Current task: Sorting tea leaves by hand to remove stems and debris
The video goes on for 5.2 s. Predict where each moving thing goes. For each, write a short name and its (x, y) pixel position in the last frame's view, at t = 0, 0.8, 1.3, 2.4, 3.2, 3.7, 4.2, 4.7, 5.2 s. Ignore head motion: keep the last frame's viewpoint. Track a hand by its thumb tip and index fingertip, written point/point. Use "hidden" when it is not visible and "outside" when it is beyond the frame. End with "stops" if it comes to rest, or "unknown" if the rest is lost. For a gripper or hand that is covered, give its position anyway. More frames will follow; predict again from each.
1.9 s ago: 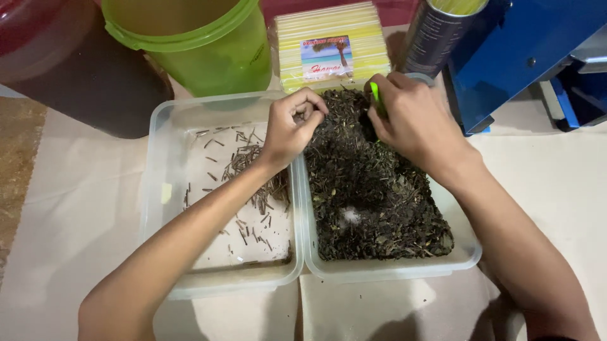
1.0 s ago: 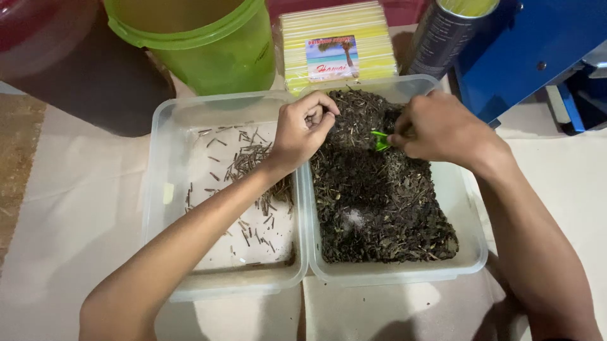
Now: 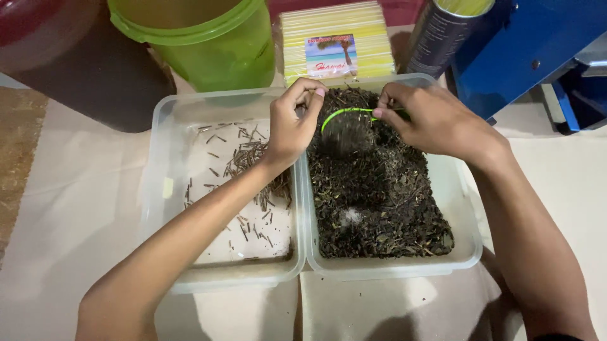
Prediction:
green plastic spoon: (356, 111) (381, 222) (349, 206) (412, 93) (412, 95) (404, 95) (398, 96) (395, 98) (417, 97)
left hand: (324, 93)/(328, 96) (328, 97)/(333, 99) (323, 96)/(332, 98) (330, 105)/(335, 107) (332, 106)/(336, 108) (329, 105)/(336, 106) (342, 117)/(347, 103) (343, 116)/(349, 111) (343, 113)/(341, 108)
right hand: (376, 114)/(386, 115) (392, 231)/(399, 223) (361, 199)/(353, 201) (423, 104)/(424, 83) (420, 82)/(438, 97) (402, 98)/(398, 105) (395, 94)/(388, 95) (387, 94)/(383, 94) (421, 83)/(432, 80)

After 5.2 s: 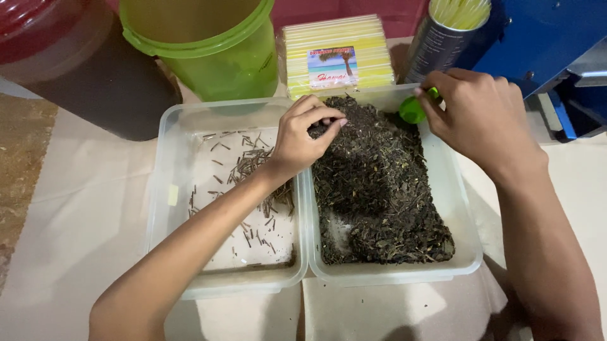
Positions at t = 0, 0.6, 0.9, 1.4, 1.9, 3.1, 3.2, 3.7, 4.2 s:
green plastic spoon: (417, 106) (417, 126) (415, 125) (411, 120) (400, 109) (398, 105) (398, 104) (401, 100) (376, 132)
left hand: (345, 121)/(344, 116) (342, 123)/(343, 104) (339, 135)/(351, 127) (345, 123)/(345, 114) (329, 108)/(335, 102) (330, 114)/(341, 109) (335, 119)/(346, 118) (335, 110)/(343, 106) (335, 110)/(345, 106)
right hand: (421, 92)/(431, 89) (411, 117)/(414, 126) (408, 117)/(418, 127) (401, 117)/(407, 131) (391, 113)/(386, 117) (404, 95)/(401, 96) (400, 98)/(395, 99) (400, 99)/(388, 95) (378, 135)/(378, 126)

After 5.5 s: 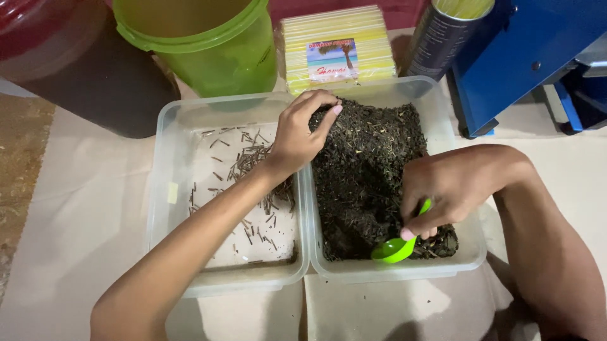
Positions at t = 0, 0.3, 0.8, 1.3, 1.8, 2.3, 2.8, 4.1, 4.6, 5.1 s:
green plastic spoon: (404, 237) (384, 237) (368, 187) (380, 137) (434, 111) (415, 118) (453, 103) stops
left hand: (340, 111)/(339, 101) (341, 111)/(340, 102) (335, 105)/(337, 99) (329, 99)/(335, 99) (335, 106)/(338, 96) (334, 109)/(338, 97) (338, 116)/(349, 115) (338, 111)/(342, 102) (338, 114)/(341, 110) (345, 116)/(348, 113)
right hand: (403, 239)/(423, 240) (394, 244)/(410, 239) (382, 184)/(372, 187) (392, 134)/(408, 147) (438, 101)/(460, 109) (418, 114)/(425, 102) (367, 117)/(364, 108) (364, 134)/(364, 131) (360, 128)/(360, 123) (363, 120)/(359, 115)

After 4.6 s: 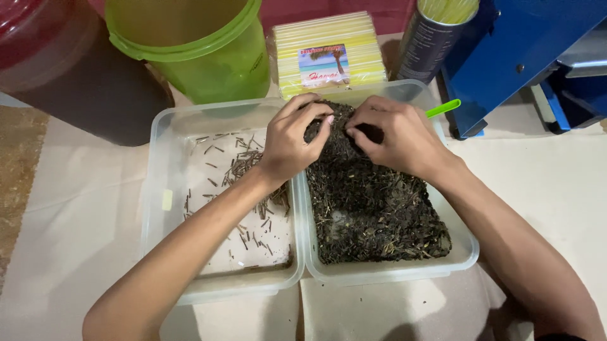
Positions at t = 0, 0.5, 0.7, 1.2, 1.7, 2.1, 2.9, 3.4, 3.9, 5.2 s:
left hand: (329, 119)/(332, 115) (336, 121)/(339, 118) (335, 120)/(344, 113) (337, 127)/(340, 123) (338, 126)/(343, 121) (341, 127)/(342, 124) (337, 123)/(338, 122) (336, 122)/(336, 122) (338, 123)/(336, 122) (339, 129)/(340, 127)
right hand: (351, 132)/(351, 128) (354, 125)/(350, 120) (356, 122)/(352, 117) (353, 127)/(348, 124) (351, 125)/(344, 121) (352, 128)/(346, 125) (366, 121)/(357, 120) (357, 133)/(355, 125) (356, 129)/(354, 126) (352, 129)/(346, 127)

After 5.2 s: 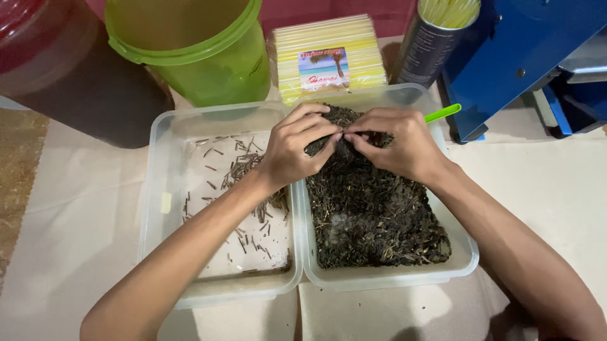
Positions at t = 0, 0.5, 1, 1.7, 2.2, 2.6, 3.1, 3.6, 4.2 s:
thin brown tea stem: (342, 134) (345, 134) (343, 131) (343, 135) (346, 140) (345, 139) (286, 144) hidden hidden
left hand: (338, 133)/(339, 132) (340, 134)/(342, 135) (340, 134)/(342, 133) (338, 138)/(340, 139) (342, 144)/(339, 145) (340, 145)/(338, 145) (284, 151)/(292, 140) (279, 155)/(282, 146) (328, 143)/(328, 140)
right hand: (351, 134)/(345, 132) (351, 135)/(344, 133) (355, 136)/(345, 135) (349, 142)/(343, 129) (351, 143)/(345, 133) (353, 142)/(344, 131) (297, 151)/(283, 138) (313, 131)/(300, 123) (342, 140)/(340, 134)

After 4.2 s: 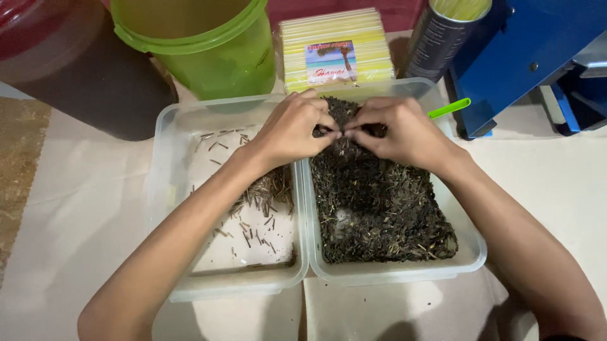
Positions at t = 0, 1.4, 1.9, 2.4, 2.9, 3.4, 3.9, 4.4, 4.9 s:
thin brown tea stem: hidden hidden (376, 155) (367, 123) (358, 130) stops
left hand: (335, 137)/(334, 134) (354, 138)/(356, 137) (349, 134)/(352, 133) (351, 135)/(351, 135) (350, 134)/(353, 133) (348, 131)/(351, 132) (351, 129)/(353, 129) (353, 130)/(353, 130) (353, 133)/(352, 136)
right hand: (350, 134)/(348, 128) (371, 138)/(371, 135) (385, 160)/(396, 155) (375, 127)/(372, 124) (367, 134)/(362, 129) (364, 132)/(361, 126) (363, 135)/(359, 129) (369, 129)/(364, 126) (362, 126)/(356, 124)

